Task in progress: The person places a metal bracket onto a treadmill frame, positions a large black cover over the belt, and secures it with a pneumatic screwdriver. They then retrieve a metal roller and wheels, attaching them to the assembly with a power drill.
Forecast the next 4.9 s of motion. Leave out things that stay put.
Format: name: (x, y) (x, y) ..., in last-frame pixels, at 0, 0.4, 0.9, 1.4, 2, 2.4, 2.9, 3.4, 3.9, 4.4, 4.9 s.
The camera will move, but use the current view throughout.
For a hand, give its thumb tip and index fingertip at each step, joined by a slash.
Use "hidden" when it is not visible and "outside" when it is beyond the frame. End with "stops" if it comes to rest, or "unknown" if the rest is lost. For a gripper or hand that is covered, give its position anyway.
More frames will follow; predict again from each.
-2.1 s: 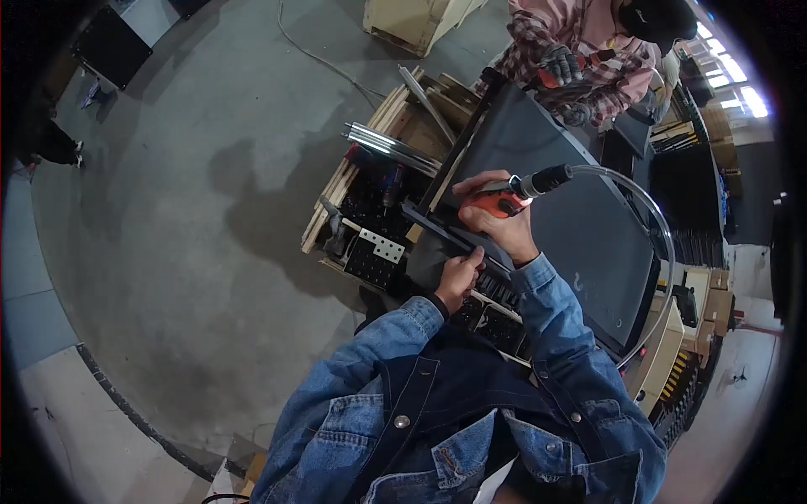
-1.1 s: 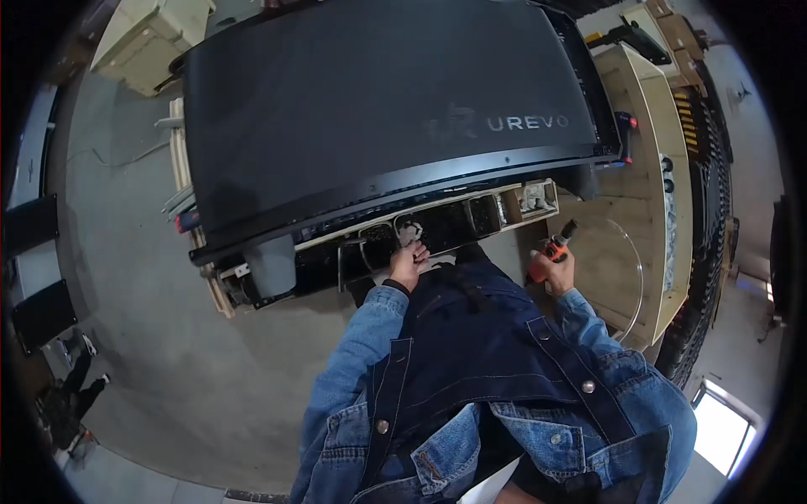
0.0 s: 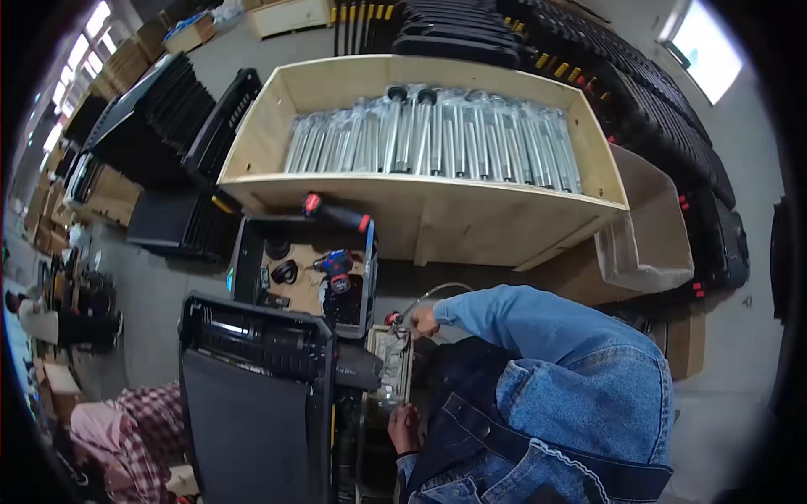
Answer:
orange pneumatic screwdriver: (398, 321) (406, 297) hidden hidden hidden hidden hidden hidden hidden hidden hidden
metal roller with black pulley: hidden hidden (529, 169) (360, 291) (287, 380) (292, 332) (316, 340) (350, 398) (298, 450) (162, 380) (162, 403)
black and blue drive belt: (285, 272) (285, 272) (285, 272) (285, 272) (277, 285) (267, 278) (305, 325) (338, 372) (263, 350) (157, 295) (149, 376)
left hand: (398, 410)/(402, 405) (420, 316)/(421, 313) (420, 223)/(416, 221) (396, 267)/(379, 238) (291, 385)/(298, 366) (295, 332)/(287, 331) (320, 345)/(303, 343) (346, 387)/(323, 392) (241, 371)/(234, 376) (174, 394)/(169, 396) (172, 403)/(161, 407)
right hand: (412, 337)/(412, 332) (498, 130)/(503, 126) (520, 158)/(524, 159) (410, 231)/(393, 245) (283, 291)/(270, 286) (258, 269)/(256, 264) (292, 325)/(297, 322) (345, 383)/(337, 368) (251, 382)/(222, 371) (140, 318)/(153, 312) (143, 392)/(156, 381)

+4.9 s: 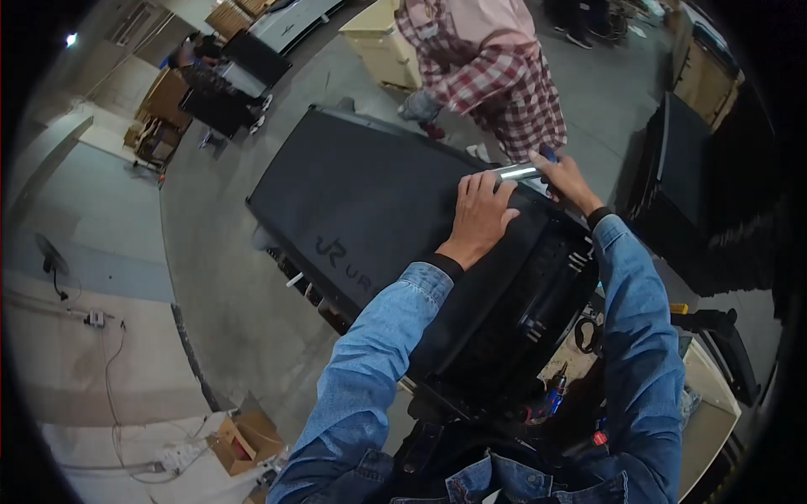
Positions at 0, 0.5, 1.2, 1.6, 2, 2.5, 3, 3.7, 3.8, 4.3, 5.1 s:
metal roller with black pulley: (512, 173) (416, 376) (418, 392) (439, 389) (423, 379) (445, 373) (450, 375) (450, 372) (448, 374) (446, 374) (454, 380)
black and blue drive belt: (549, 154) (548, 172) (546, 200) (560, 207) (563, 203) (568, 205) (568, 205) hidden hidden hidden hidden
left hand: (509, 213)/(509, 191) (407, 382)/(406, 379) (420, 400)/(416, 398) (438, 397)/(434, 394) (423, 392)/(420, 388) (446, 381)/(438, 381) (453, 381)/(445, 382) (452, 377)/(447, 372) (452, 381)/(445, 378) (436, 389)/(431, 383) (404, 369)/(402, 370)
right hand: (533, 153)/(541, 171) (496, 181)/(509, 187) (559, 204)/(570, 228) (572, 207)/(577, 228) (578, 198)/(579, 219) (571, 219)/(585, 217) (574, 225)/(582, 214) (583, 242)/(595, 229) (589, 283)/(597, 272) (496, 391)/(493, 389) (503, 410)/(503, 406)

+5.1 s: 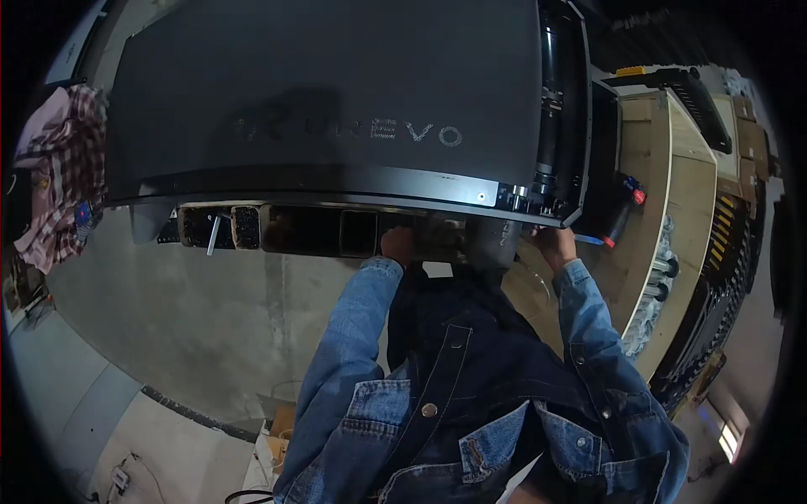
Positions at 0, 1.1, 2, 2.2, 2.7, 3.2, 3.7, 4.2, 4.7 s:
metal roller with black pulley: (518, 195) (518, 195) (518, 195) (511, 222) (498, 218) (495, 222) (496, 225) stops
blue cordless drill with long bit: (629, 204) (629, 204) (629, 204) (629, 204) (629, 204) (629, 204) (628, 212) (601, 285) (598, 284)
small dark bolt: hidden (525, 261) (541, 260) (540, 233) hidden hidden hidden (529, 238) (529, 238)
left hand: (407, 239)/(406, 242) (514, 256)/(514, 243) (534, 266)/(537, 258) (538, 227)/(552, 216) (505, 233)/(515, 223) (507, 238)/(524, 231) (502, 237)/(521, 233) stops
right hand: (548, 214)/(543, 210) (546, 267)/(542, 258) (551, 272)/(551, 265) (550, 246)/(551, 241) (532, 243)/(535, 237) (600, 251)/(607, 239) (620, 217)/(630, 219) (592, 306)/(592, 281) (584, 303)/(585, 289)

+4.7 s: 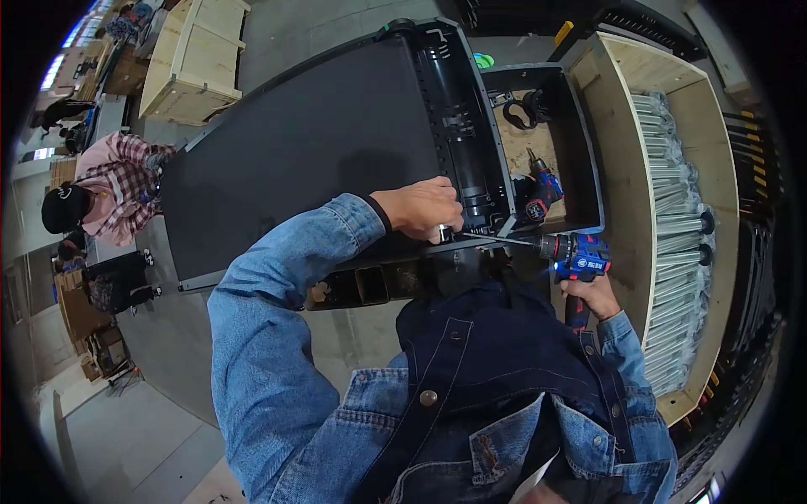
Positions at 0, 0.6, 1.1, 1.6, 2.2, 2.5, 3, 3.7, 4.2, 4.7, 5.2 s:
metal roller with black pulley: (444, 233) (444, 235) (444, 235) (445, 234) (441, 214) (441, 214) (441, 214) (441, 214) (441, 214) (441, 214) hidden
blue cordless drill with long bit: (579, 260) (580, 236) (574, 226) (604, 226) (609, 172) stops
blue cordless drill with short bit: (545, 188) (545, 188) (545, 188) (545, 188) (545, 188) (547, 180) (569, 180) (581, 257) (512, 293) (577, 249) (630, 145)
left hand: (433, 243)/(450, 233) (433, 234)/(454, 232) (437, 233)/(455, 231) (440, 230)/(458, 228) (438, 238)/(459, 216) (412, 299)/(407, 291) (378, 275)/(366, 273) (367, 276)/(372, 275) (388, 291)/(401, 281) (464, 213)/(481, 213) (562, 84)/(572, 93)
right hand: (565, 285)/(566, 270) (568, 266)/(568, 252) (568, 255)/(563, 243) (595, 248)/(599, 221) (609, 183)/(625, 177) (537, 186)/(542, 192) (560, 193)/(558, 198) (561, 283)/(561, 255) (501, 324)/(486, 298) (562, 277)/(555, 246) (618, 162)/(611, 147)

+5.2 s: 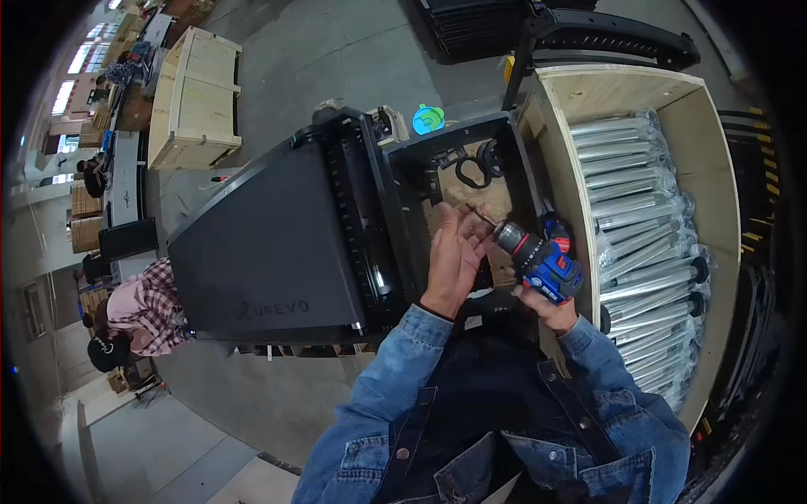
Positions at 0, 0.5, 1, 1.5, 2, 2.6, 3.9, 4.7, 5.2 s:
blue cordless drill with short bit: (543, 265) (565, 242) (579, 228) (574, 260) (540, 265) (390, 158) (484, 225) (467, 290) (342, 355)
small black bracket: (432, 186) (424, 182) (474, 205) (349, 194) (366, 158) (370, 160) hidden hidden hidden
left hand: (452, 206)/(473, 205) (437, 192)/(427, 195) (472, 210)/(469, 210) (347, 208)/(340, 206) (392, 176)/(359, 156) (390, 175)/(357, 154) (389, 175)/(371, 154) (295, 313)/(274, 297) (277, 317)/(263, 296)
right hand: (520, 289)/(517, 269) (531, 265)/(528, 247) (552, 259)/(545, 228) (553, 279)/(547, 244) (527, 280)/(528, 243) (426, 184)/(417, 163) (480, 240)/(483, 227) (494, 285)/(509, 268) (338, 328)/(322, 331)

